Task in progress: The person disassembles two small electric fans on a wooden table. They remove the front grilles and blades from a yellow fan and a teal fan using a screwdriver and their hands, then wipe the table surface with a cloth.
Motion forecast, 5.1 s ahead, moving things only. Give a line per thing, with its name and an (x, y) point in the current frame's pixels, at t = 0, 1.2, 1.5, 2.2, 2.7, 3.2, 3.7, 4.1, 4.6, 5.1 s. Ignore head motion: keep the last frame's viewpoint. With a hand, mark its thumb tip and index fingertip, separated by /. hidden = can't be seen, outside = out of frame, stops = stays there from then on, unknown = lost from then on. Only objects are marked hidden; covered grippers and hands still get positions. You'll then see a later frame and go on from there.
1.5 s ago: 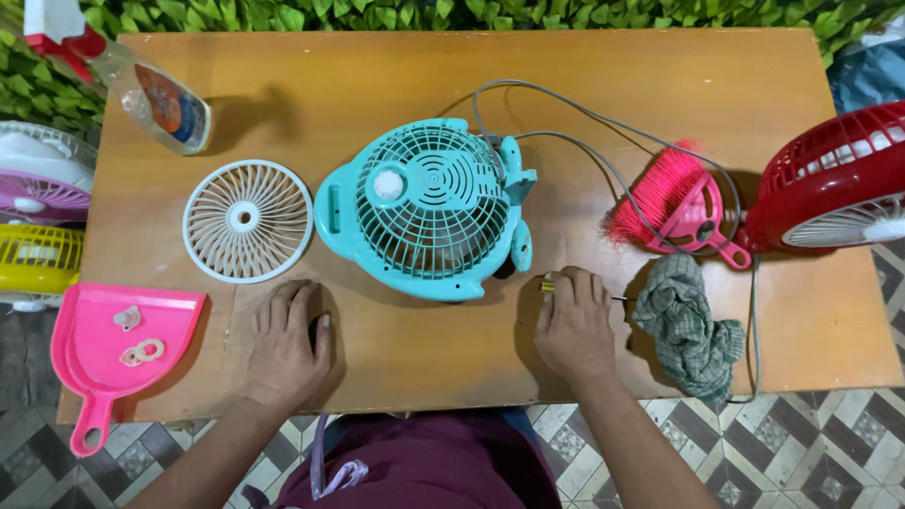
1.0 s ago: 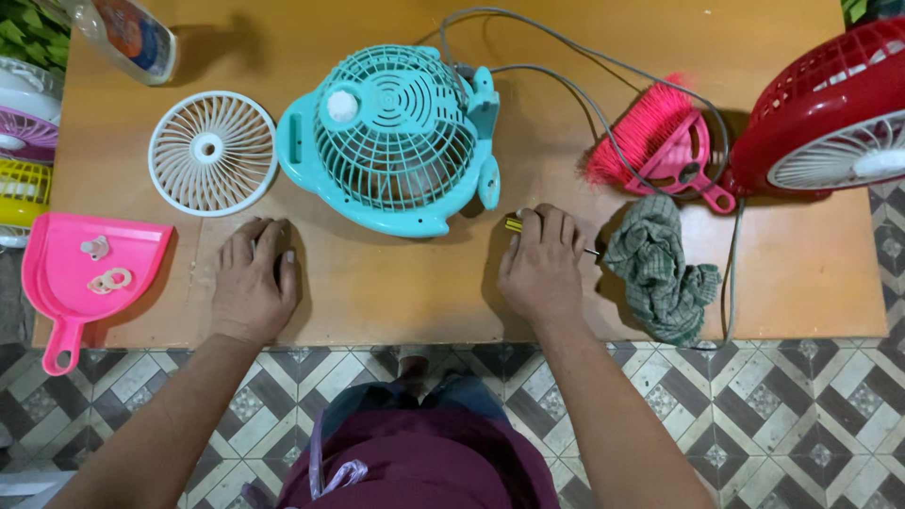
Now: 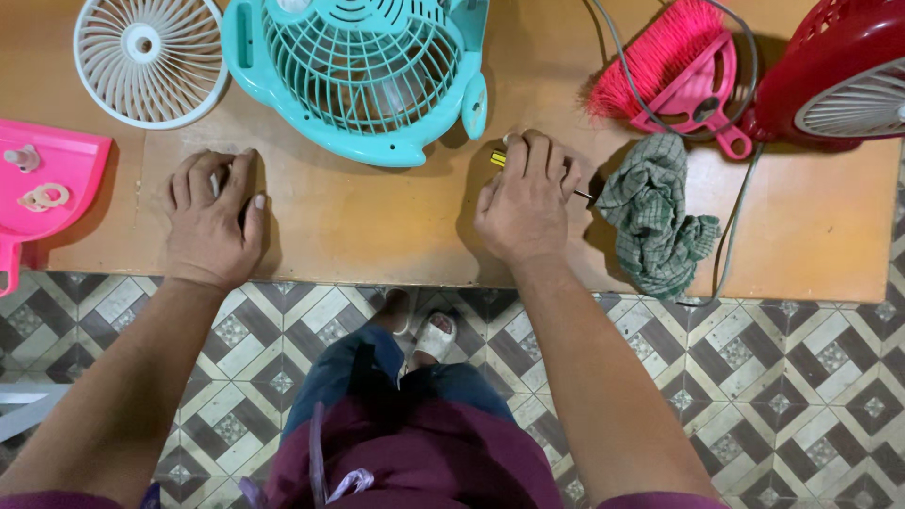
yellow and black screwdriver: (501, 160) (501, 160) (501, 160) (501, 160) (501, 160) (501, 160) (501, 160) (501, 160) (501, 160) (496, 180)
left hand: (263, 203)/(247, 152) (265, 204)/(245, 159) (257, 203)/(253, 156) (263, 202)/(255, 150) (268, 203)/(253, 150) (264, 204)/(250, 148) (265, 205)/(243, 149) (266, 203)/(252, 150) (267, 202)/(253, 148) (250, 219)/(227, 162)
right hand: (498, 185)/(515, 136) (495, 188)/(507, 145) (492, 185)/(502, 141) (497, 184)/(508, 138) (496, 191)/(509, 136) (494, 194)/(508, 138) (496, 194)/(512, 140) (498, 194)/(508, 144) (496, 189)/(512, 137) (497, 200)/(513, 161)

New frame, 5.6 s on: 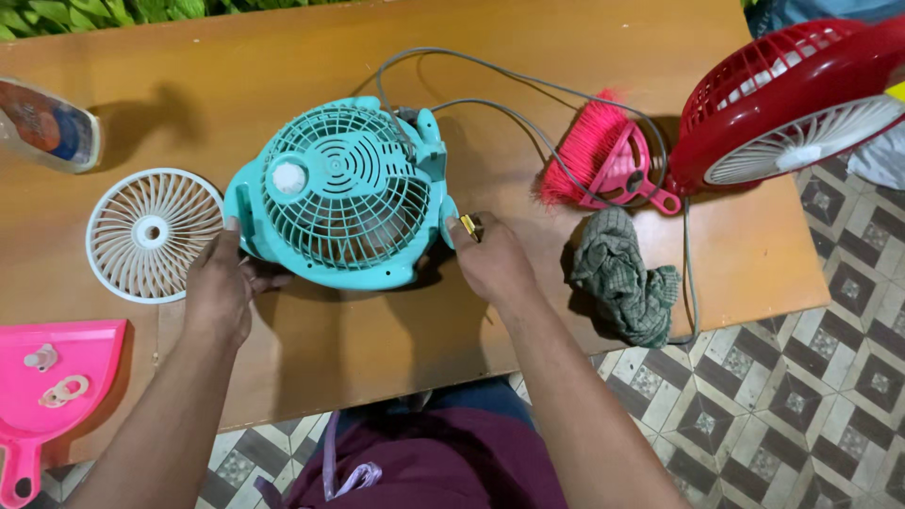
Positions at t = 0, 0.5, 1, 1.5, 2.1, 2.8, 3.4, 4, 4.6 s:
teal electric fan: (342, 195) (316, 134) (327, 128) (327, 147) (332, 159) (333, 158) (335, 160) stops
yellow and black screwdriver: (471, 228) (476, 159) (477, 142) (482, 155) (477, 221) (428, 252) (409, 236) hidden hidden
left hand: (230, 227)/(255, 230) (228, 209)/(239, 193) (244, 207)/(255, 193) (255, 225)/(261, 212) (267, 246)/(257, 220) (267, 248)/(256, 226) stops
right hand: (455, 224)/(471, 229) (451, 169)/(455, 161) (450, 146)/(452, 144) (484, 151)/(484, 159) (461, 218)/(482, 213) (416, 258)/(445, 269) (422, 249)/(442, 251) (416, 248)/(434, 241) (420, 250)/(438, 239)

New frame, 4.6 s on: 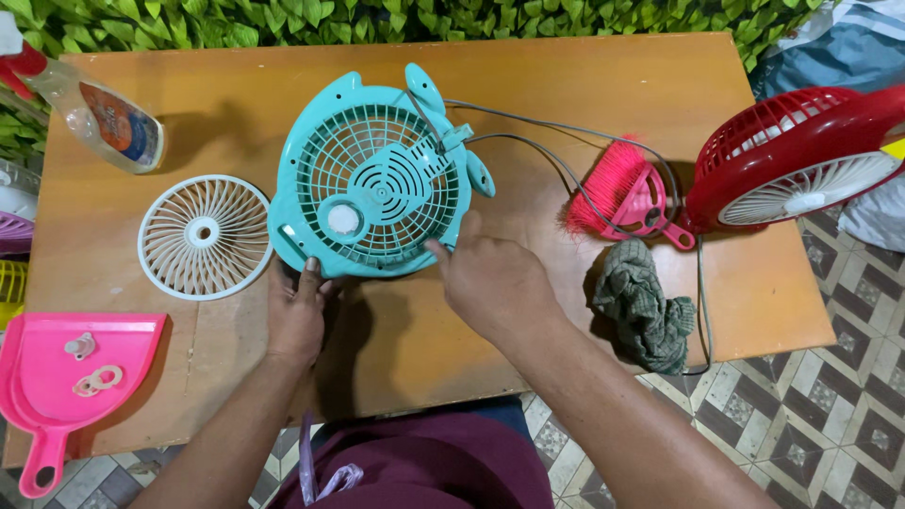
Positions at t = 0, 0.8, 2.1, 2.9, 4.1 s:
teal electric fan: (375, 181) (379, 177) (375, 181) (369, 180) (391, 199)
left hand: (313, 257)/(301, 236) (314, 260)/(302, 236) (312, 260)/(300, 238) (307, 253)/(302, 236) (317, 259)/(327, 276)
right hand: (458, 264)/(476, 254) (446, 265)/(473, 259) (459, 267)/(484, 263) (452, 256)/(471, 251) (402, 261)/(435, 273)

